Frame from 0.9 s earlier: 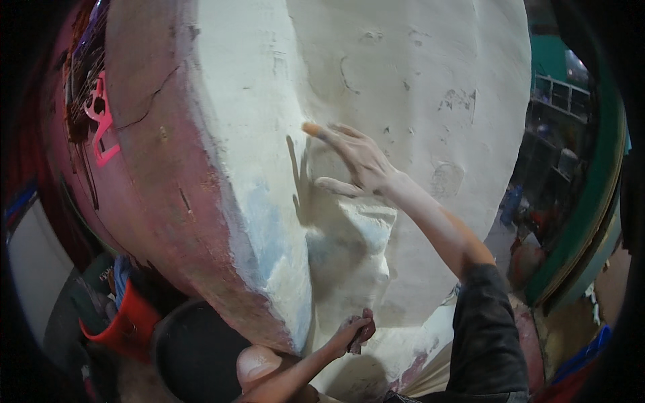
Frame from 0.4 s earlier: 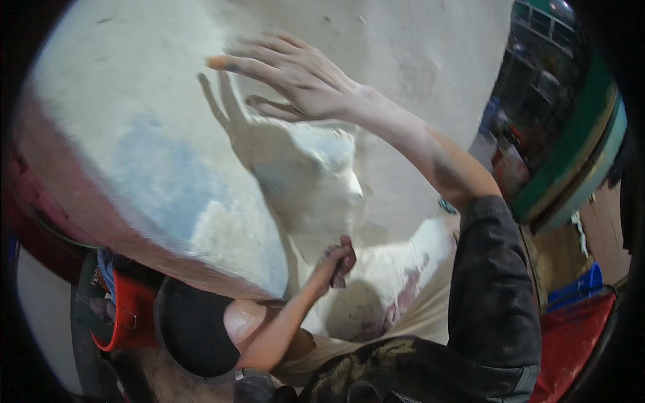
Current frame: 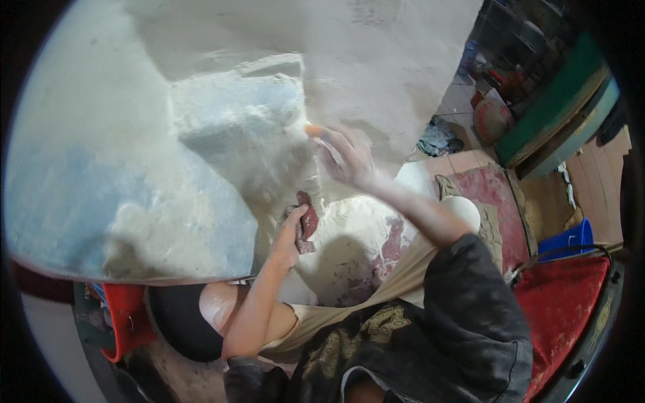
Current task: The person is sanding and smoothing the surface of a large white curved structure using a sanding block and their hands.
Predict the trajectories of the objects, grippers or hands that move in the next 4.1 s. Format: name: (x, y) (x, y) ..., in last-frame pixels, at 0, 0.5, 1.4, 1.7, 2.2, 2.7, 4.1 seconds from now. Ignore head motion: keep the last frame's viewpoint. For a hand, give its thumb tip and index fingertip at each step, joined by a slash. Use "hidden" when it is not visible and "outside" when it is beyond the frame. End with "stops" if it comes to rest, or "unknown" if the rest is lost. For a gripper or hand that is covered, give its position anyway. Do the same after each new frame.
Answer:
folded reddish sandpaper piece: (308, 216) (308, 228) (305, 232) (308, 229) (311, 220) (333, 199) (329, 145)
dusty maroon rectangular sandpaper piece: (303, 243) (301, 250) (297, 253) (301, 249) (303, 246) (307, 245) (317, 244)
left hand: (304, 209)/(307, 211) (304, 218)/(304, 219) (297, 228)/(301, 226) (300, 225)/(305, 225) (294, 225)/(300, 225) (298, 224)/(301, 224) (309, 221)/(314, 221)
right hand: (320, 145)/(311, 129) (321, 217)/(319, 212) (305, 217)/(303, 229) (303, 221)/(303, 230) (309, 213)/(305, 218) (342, 184)/(334, 192) (333, 142)/(335, 143)

